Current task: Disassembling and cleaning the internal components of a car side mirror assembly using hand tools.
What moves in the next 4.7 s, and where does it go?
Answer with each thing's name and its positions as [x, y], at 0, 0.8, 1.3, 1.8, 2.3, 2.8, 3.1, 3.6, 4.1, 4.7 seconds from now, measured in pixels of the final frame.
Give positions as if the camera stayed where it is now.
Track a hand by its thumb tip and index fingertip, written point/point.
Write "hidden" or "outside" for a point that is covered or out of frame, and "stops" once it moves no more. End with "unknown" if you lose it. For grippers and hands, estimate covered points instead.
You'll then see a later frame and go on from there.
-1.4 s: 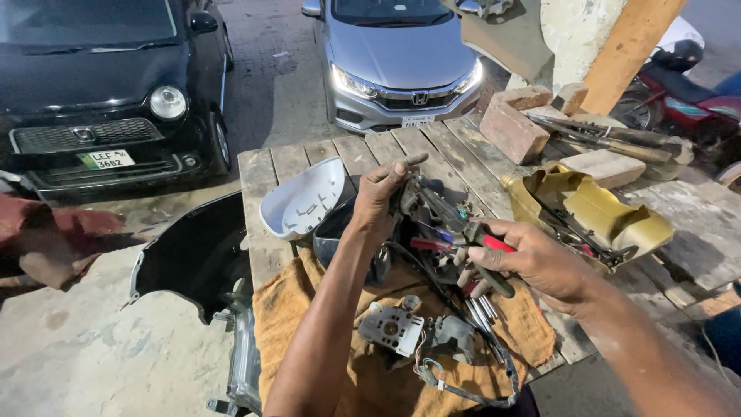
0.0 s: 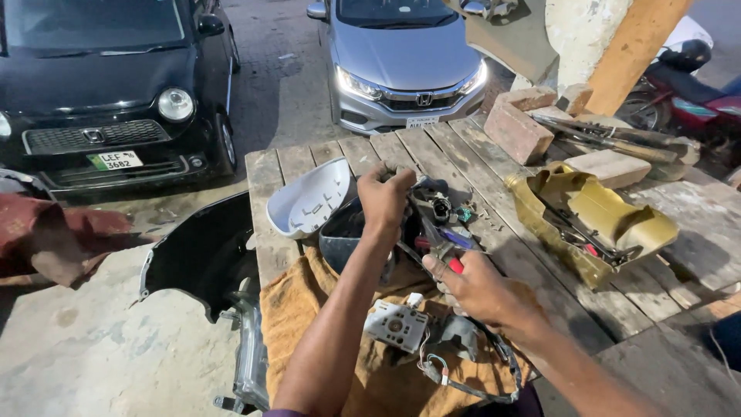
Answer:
red-handled pliers: [441, 247] [447, 257] stops
small metal mirror pivot mechanism: [394, 183] [401, 185] [406, 185] [406, 186] [407, 186] [405, 186] [405, 188] [404, 184] [402, 184] [404, 196]
left hand: [407, 173]/[406, 176] [415, 179]/[416, 182] [420, 181]/[421, 183] [420, 180]/[418, 183] [423, 182]/[423, 185] [422, 181]/[422, 182] [422, 182]/[420, 183] [419, 179]/[420, 182] [417, 178]/[416, 177] [409, 181]/[415, 176]
right hand: [433, 256]/[450, 288] [434, 271]/[464, 306] [438, 271]/[468, 309] [438, 275]/[462, 304] [430, 281]/[460, 311] [438, 278]/[464, 312] [445, 272]/[460, 303] [434, 281]/[463, 312] [439, 273]/[448, 305] [447, 277]/[453, 311]

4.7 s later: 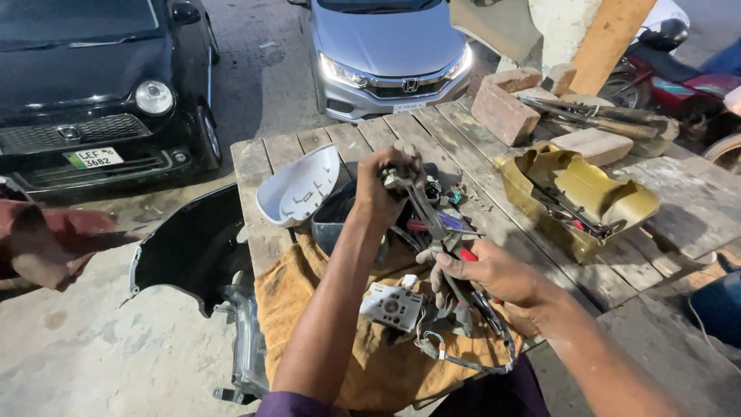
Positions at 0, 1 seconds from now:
right hand: [444, 256]/[450, 289] [429, 252]/[440, 278]

